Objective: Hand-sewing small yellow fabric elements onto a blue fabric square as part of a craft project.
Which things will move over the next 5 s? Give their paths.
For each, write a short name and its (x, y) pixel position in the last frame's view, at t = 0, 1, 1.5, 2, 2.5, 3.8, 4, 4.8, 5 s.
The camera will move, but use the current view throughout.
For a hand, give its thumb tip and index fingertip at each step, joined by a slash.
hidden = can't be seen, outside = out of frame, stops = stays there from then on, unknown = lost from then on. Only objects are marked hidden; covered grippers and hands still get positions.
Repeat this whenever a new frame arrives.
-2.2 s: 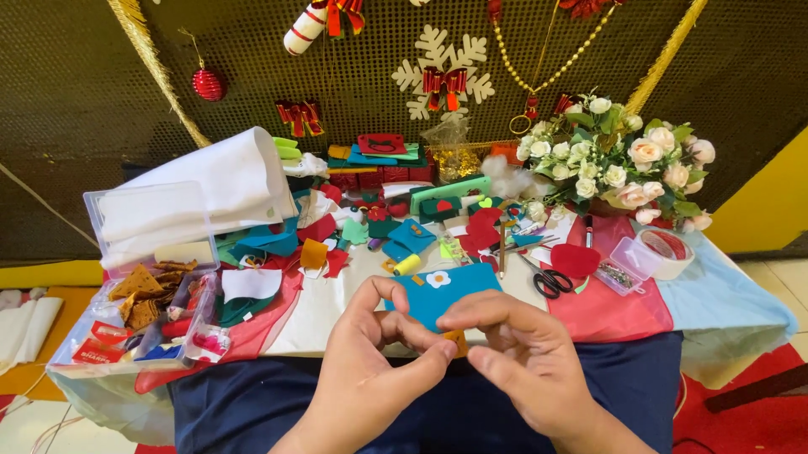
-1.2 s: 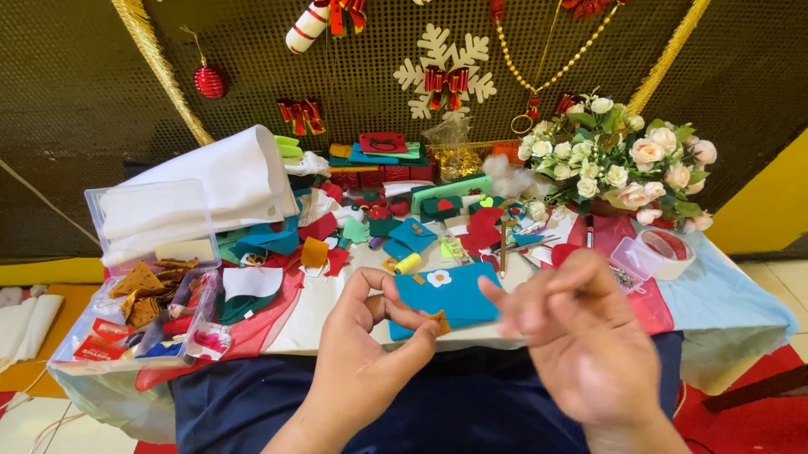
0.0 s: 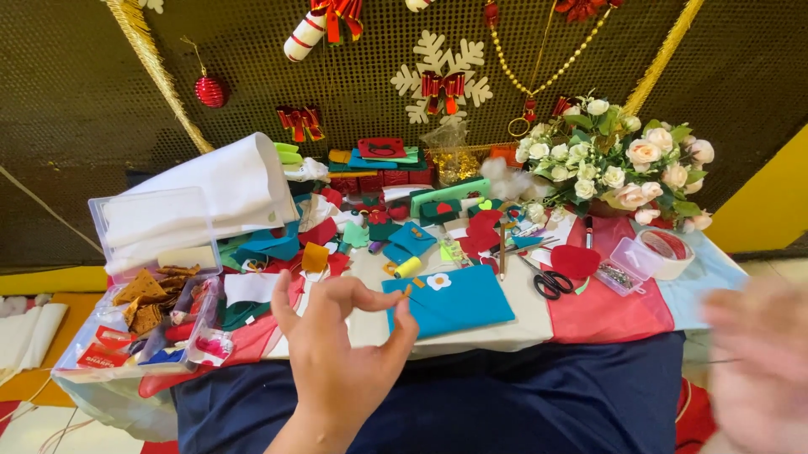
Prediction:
small yellow felt piece: (407, 293) (442, 331) (468, 350) (474, 333) (462, 328) (441, 329) (440, 331) (432, 330) (426, 330)
sewing needle with thread: (725, 362) (452, 348) hidden hidden hidden hidden hidden hidden hidden
left hand: (400, 301)/(371, 304) (433, 341)/(406, 374) (431, 376)/(430, 398) (463, 349)/(458, 344) (453, 345)/(442, 327) (429, 324)/(423, 286) (427, 325)/(423, 289) (415, 323)/(414, 292) (410, 321)/(407, 288)
right hand: (784, 329)/(773, 346) (463, 363)/(466, 364) (484, 343)/(483, 365) (476, 344)/(481, 357) (469, 337)/(475, 352) (454, 346)/(460, 345) (454, 354)/(460, 352) (458, 358)/(465, 364) (464, 370)/(459, 357)

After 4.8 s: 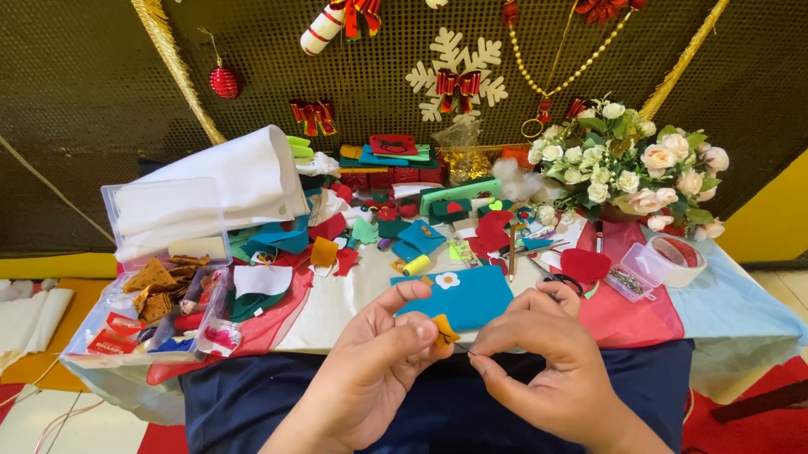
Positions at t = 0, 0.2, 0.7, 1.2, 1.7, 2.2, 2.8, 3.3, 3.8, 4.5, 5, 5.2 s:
small yellow felt piece: (446, 329) (440, 329) (464, 331) (456, 327) (470, 328) (476, 353) (474, 351) (467, 337) (473, 351) (471, 344) (464, 341) (465, 333)
left hand: (430, 322)/(428, 290) (425, 319)/(421, 286) (450, 329)/(425, 296) (439, 324)/(414, 297) (461, 327)/(427, 308) (468, 336)/(475, 337) (463, 343)/(470, 338) (468, 354)/(472, 341) (455, 357)/(463, 336) (434, 360)/(426, 342) (461, 348)/(457, 343) (442, 336)/(448, 335)
right hand: (471, 358)/(479, 365) (475, 370)/(471, 357) (465, 349)/(466, 348) (478, 380)/(474, 371) (482, 331)/(478, 342) (486, 334)/(483, 355) (482, 334)/(488, 364) (483, 335)/(485, 362) (488, 342)/(495, 373) (486, 342)/(487, 366) (479, 347)/(486, 357) (479, 341)/(489, 356)

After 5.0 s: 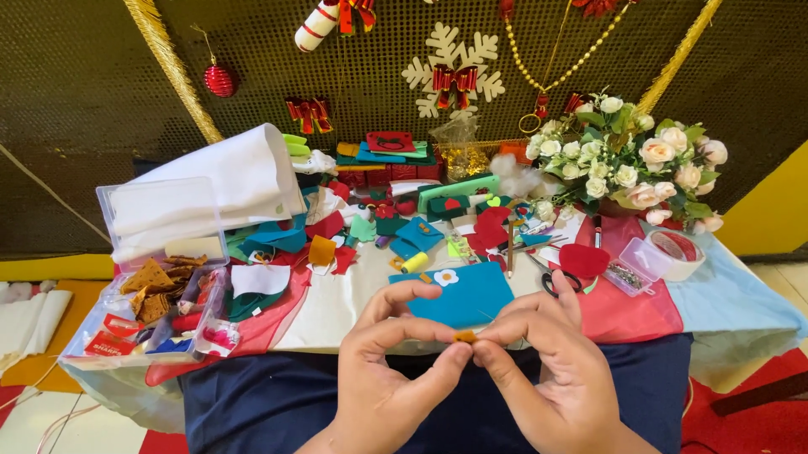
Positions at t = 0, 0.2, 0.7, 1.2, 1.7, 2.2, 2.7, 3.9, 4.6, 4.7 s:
small yellow felt piece: (465, 337) (466, 329) (460, 326) (455, 315) (458, 313) (470, 311) (456, 330) (432, 340) (434, 342) (443, 340)
sewing needle with thread: hidden (491, 319) (485, 314) (480, 302) (485, 298) (492, 290) (478, 303) hidden hidden hidden
left hand: (462, 344)/(458, 339) (442, 332)/(448, 332) (463, 339)/(454, 338) (446, 320)/(447, 323) (449, 320)/(454, 323) (422, 311)/(439, 310) (448, 321)/(452, 325) (419, 325)/(418, 332) (423, 326)/(422, 333) (431, 327)/(428, 337)
right hand: (479, 342)/(487, 353) (479, 336)/(489, 351) (474, 337)/(479, 348) (469, 326)/(471, 335) (474, 322)/(477, 334) (482, 318)/(487, 332) (468, 334)/(471, 343) (486, 351)/(498, 355) (495, 347)/(486, 327) (485, 348)/(474, 316)

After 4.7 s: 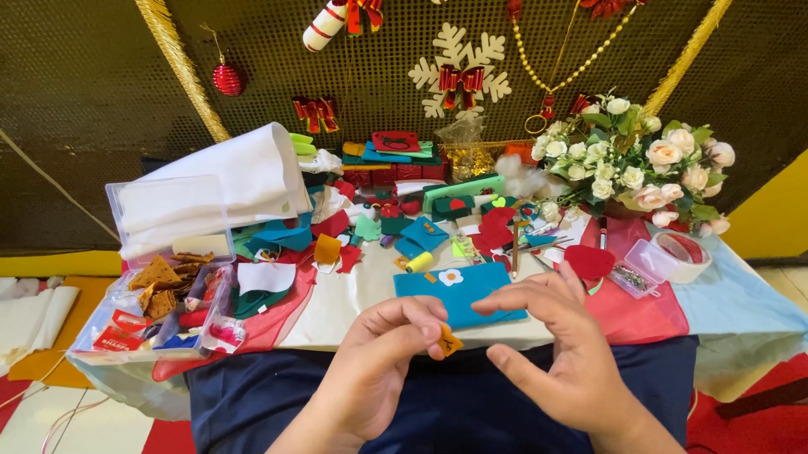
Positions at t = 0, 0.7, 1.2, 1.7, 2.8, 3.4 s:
small yellow felt piece: (448, 340) (479, 352) (486, 378) (477, 369) (474, 364) (470, 348)
left hand: (436, 327)/(433, 337) (454, 340)/(454, 333) (470, 362)/(478, 362) (464, 359)/(473, 343) (455, 352)/(459, 344) (461, 349)/(445, 302)
right hand: (490, 349)/(479, 317) (483, 353)/(488, 369) (486, 373)/(490, 380) (492, 372)/(492, 374) (491, 365)/(489, 375) (478, 360)/(487, 365)

